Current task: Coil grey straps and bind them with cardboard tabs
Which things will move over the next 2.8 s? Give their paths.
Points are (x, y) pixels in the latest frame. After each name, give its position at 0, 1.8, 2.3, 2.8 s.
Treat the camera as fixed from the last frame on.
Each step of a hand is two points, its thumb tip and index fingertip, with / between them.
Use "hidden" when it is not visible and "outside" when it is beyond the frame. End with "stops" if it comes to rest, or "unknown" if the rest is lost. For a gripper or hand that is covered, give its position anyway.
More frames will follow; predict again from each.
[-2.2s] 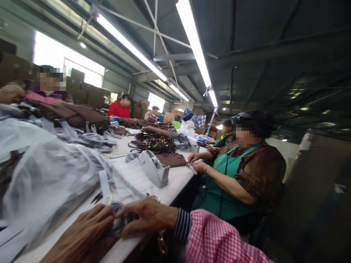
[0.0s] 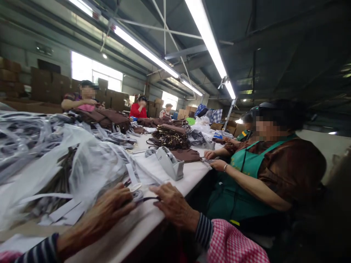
grey plastic-wrapped strap: (137, 194) (123, 152) (129, 160) (134, 167)

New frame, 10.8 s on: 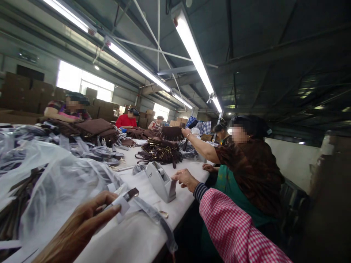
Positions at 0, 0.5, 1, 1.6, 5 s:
grey plastic-wrapped strap: (116, 204) (114, 204) (111, 204) (115, 210) (137, 223)
right hand: (170, 175)/(173, 178) (173, 173)/(174, 177) (175, 187)/(180, 190) (124, 211)/(127, 219) (132, 246)/(133, 235)

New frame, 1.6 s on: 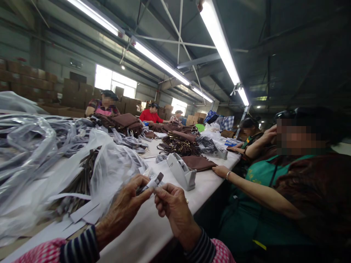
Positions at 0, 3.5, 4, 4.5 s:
grey plastic-wrapped strap: (148, 187) (163, 202) hidden hidden
right hand: (155, 188)/(157, 196) (160, 218)/(160, 210) unknown

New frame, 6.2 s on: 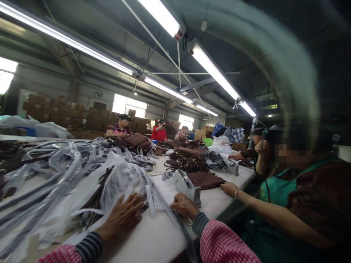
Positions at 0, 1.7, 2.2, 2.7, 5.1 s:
grey plastic-wrapped strap: (173, 214) (171, 229) outside outside (205, 217)
left hand: (137, 213)/(144, 206) (157, 183)/(158, 183) (246, 251)/(244, 250) (258, 255)/outside (178, 216)/(180, 210)

